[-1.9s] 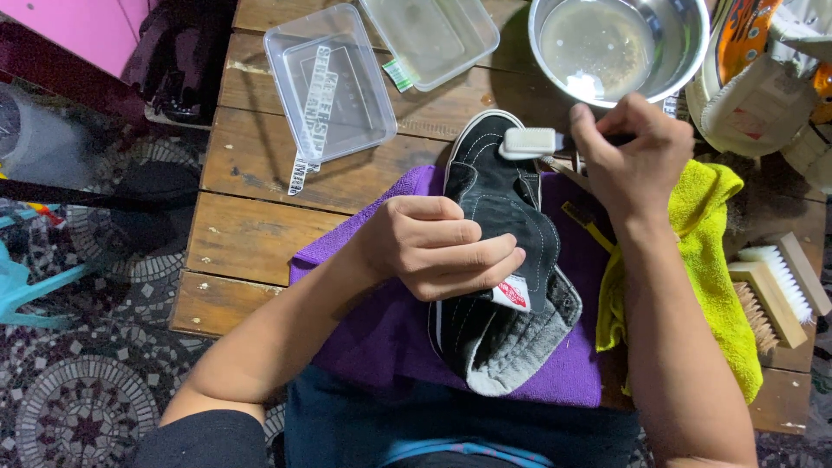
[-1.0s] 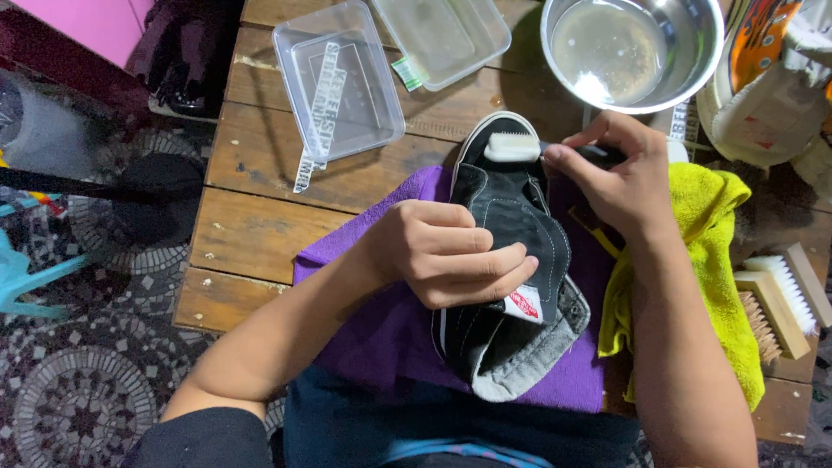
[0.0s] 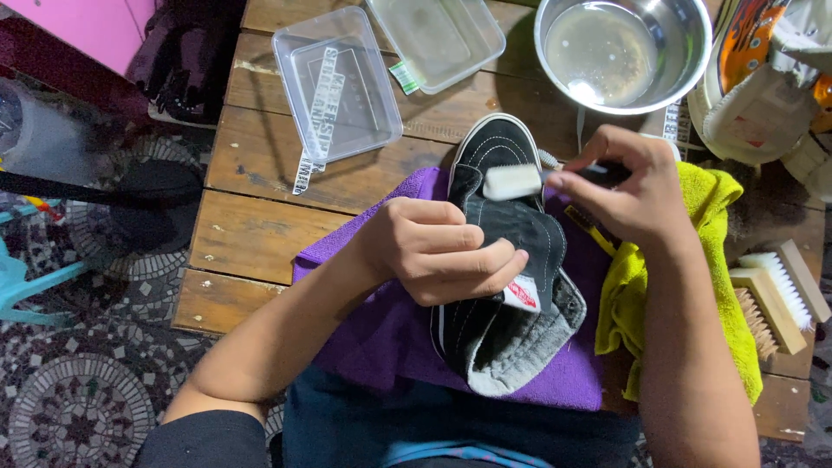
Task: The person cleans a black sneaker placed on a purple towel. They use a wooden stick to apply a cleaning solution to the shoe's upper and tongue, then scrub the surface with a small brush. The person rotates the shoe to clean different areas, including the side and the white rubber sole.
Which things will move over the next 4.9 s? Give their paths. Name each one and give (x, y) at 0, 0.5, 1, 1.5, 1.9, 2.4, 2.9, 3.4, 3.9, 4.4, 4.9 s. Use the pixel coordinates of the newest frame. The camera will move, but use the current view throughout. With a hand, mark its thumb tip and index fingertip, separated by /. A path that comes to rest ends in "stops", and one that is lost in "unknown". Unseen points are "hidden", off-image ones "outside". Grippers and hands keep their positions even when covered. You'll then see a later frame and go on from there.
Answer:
white brush with black handle: (539, 178) (567, 209) (539, 183) (529, 184) (523, 196) (530, 191) (519, 213) (527, 187) (530, 207) (536, 177) (557, 144)
left hand: (507, 266)/(524, 262) (484, 222)/(508, 222) (492, 239)/(510, 227) (489, 233)/(510, 222) (501, 265)/(509, 256) (482, 249)/(447, 278) (477, 257)/(452, 273) (475, 253)/(448, 275) (480, 256)/(455, 270) (484, 256)/(454, 270) (477, 221)/(450, 244)
right hand: (546, 180)/(569, 178) (575, 204)/(588, 198) (549, 175)/(568, 170) (539, 177)/(558, 175) (531, 186)/(551, 189) (533, 196)/(563, 199) (526, 214)/(554, 217) (532, 189)/(567, 200) (535, 208)/(559, 205) (539, 182)/(563, 181) (560, 146)/(591, 149)

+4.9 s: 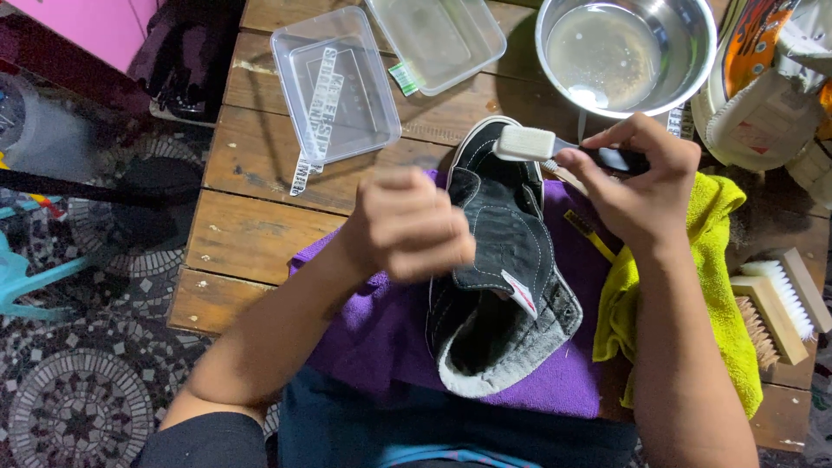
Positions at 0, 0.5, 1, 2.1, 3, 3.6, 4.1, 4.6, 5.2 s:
white brush with black handle: (556, 148) (556, 147) (559, 161) (587, 155) (553, 222) (543, 172) (532, 195) (557, 138) (529, 146)
left hand: (471, 228)/(445, 250) (470, 218)/(497, 185) (505, 234)/(482, 223) (467, 203)/(441, 247) (488, 226)/(457, 247) (505, 239)/(487, 251) (521, 251)/(496, 257) (519, 250)/(496, 256) (499, 247)/(493, 251)
right hand: (559, 150)/(591, 153) (618, 152)/(593, 155) (642, 117)/(603, 150) (626, 140)/(643, 154) (556, 214)/(570, 209) (537, 169)/(574, 162) (527, 193)/(556, 186) (543, 132)/(597, 139) (533, 153)/(558, 146)

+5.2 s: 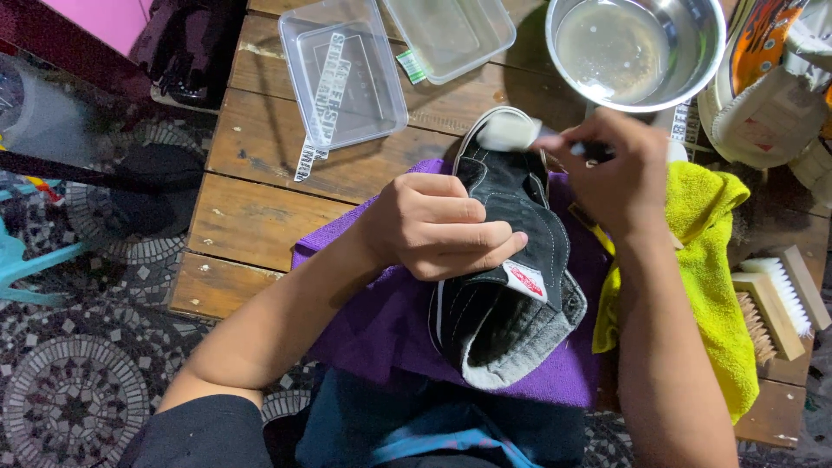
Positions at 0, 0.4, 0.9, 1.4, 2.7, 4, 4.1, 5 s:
black high-top sneaker: (507, 250) (499, 251) (497, 255) (498, 254) (503, 250) (496, 218) (496, 216) (491, 285)
white brush with black handle: (536, 138) (554, 120) (520, 142) (586, 121) (559, 141) (555, 237) (553, 241) (538, 277)
left hand: (507, 233)/(501, 237) (520, 240)/(495, 244) (522, 242)/(493, 243) (514, 234)/(514, 237) (498, 236)/(518, 225) (471, 119)/(479, 93) (471, 118)/(478, 96) (500, 361)/(490, 370)
right hand: (540, 144)/(565, 138) (556, 122)/(588, 130) (521, 145)/(550, 145) (590, 118)/(618, 131) (576, 160)/(573, 172) (563, 311)/(538, 284) (548, 335)/(530, 320) (525, 308)/(533, 319)

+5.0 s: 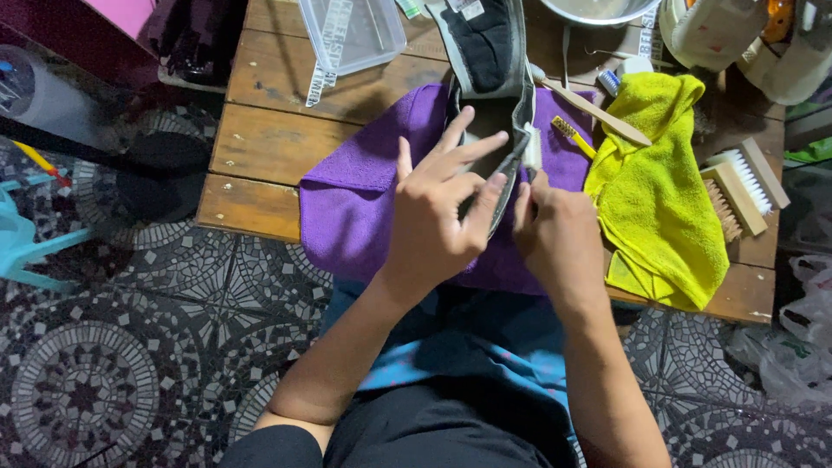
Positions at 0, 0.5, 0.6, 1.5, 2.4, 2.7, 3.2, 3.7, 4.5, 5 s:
black high-top sneaker: (491, 117) (496, 131) (494, 132) (480, 121) (489, 119) (489, 115) (492, 111) (489, 118) (473, 115) (464, 113)
white brush with black handle: (532, 159) (540, 194) (531, 174) (516, 141) (511, 150) (546, 140) (531, 146) (569, 108) (557, 77) (544, 103)
left hand: (502, 178)/(494, 206) (482, 179)/(477, 215) (476, 179)/(478, 210) (467, 185)/(472, 211) (483, 188)/(486, 210) (480, 188)/(498, 195) (481, 187)/(478, 217) (461, 190)/(474, 219) (416, 180)/(432, 210) (402, 178)/(413, 213)
right hand: (522, 187)/(529, 200) (534, 224)/(527, 211) (527, 204)/(524, 189) (521, 180)/(515, 201) (518, 193)/(502, 205) (555, 182)/(548, 215) (541, 163)/(535, 145) (575, 125)/(569, 111) (566, 77)/(562, 71) (529, 72)/(558, 92)

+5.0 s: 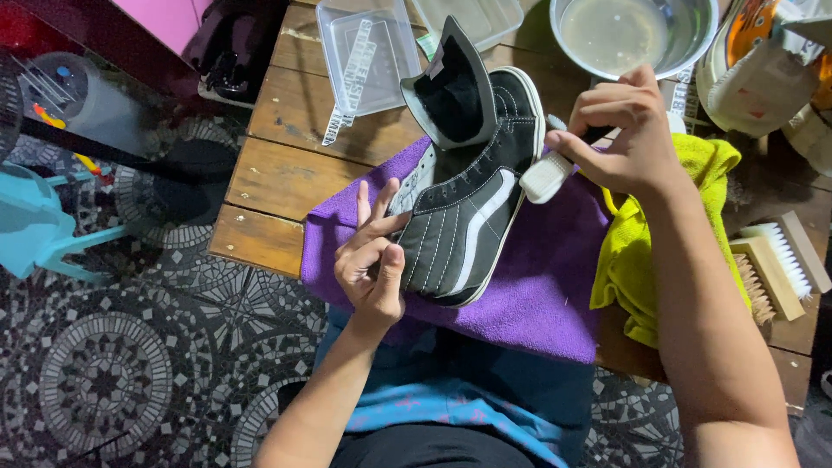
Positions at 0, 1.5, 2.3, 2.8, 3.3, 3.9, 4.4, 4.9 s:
white brush with black handle: (559, 165) (561, 136) (560, 139) (575, 124) (560, 135) (533, 157) (545, 150) (578, 125)
left hand: (396, 248)/(409, 275) (394, 247)/(422, 247) (404, 251)/(421, 266) (392, 252)/(417, 265) (405, 257)/(424, 266) (399, 255)/(427, 243) (400, 257)/(426, 238) (397, 257)/(425, 235)
right hand: (544, 134)/(575, 155) (578, 90)/(599, 140) (575, 96)/(594, 144) (598, 86)/(601, 127) (581, 92)/(595, 135) (554, 109)/(567, 150) (556, 104)/(579, 143) (601, 81)/(608, 121)

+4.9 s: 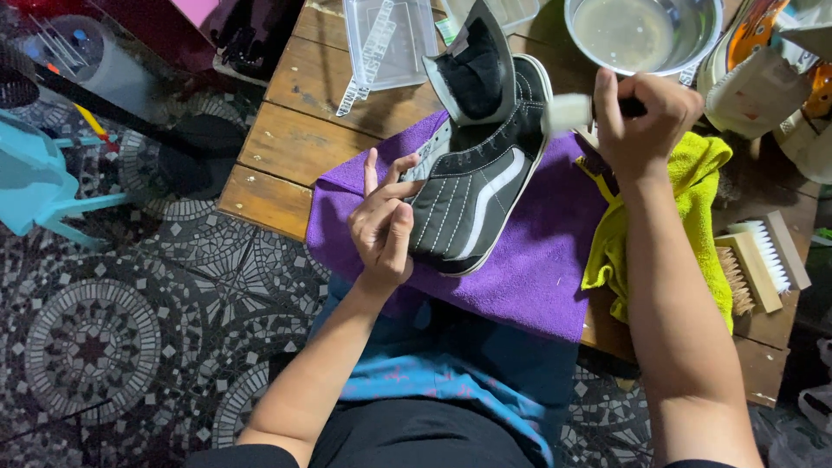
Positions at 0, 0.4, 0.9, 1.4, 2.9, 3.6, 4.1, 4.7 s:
white brush with black handle: (582, 112) (569, 137) (584, 94) (565, 135) (565, 135) (546, 138) (575, 106) (555, 128)
left hand: (404, 208)/(431, 195) (408, 210)/(432, 201) (412, 210)/(434, 212) (409, 208)/(435, 198) (405, 206)/(431, 193) (405, 211)/(432, 205) stops
right hand: (607, 69)/(611, 110) (574, 95)/(594, 131) (612, 55)/(617, 93) (564, 93)/(584, 132) (573, 87)/(588, 127) (562, 92)/(582, 131) (604, 63)/(618, 115) (571, 78)/(595, 130)

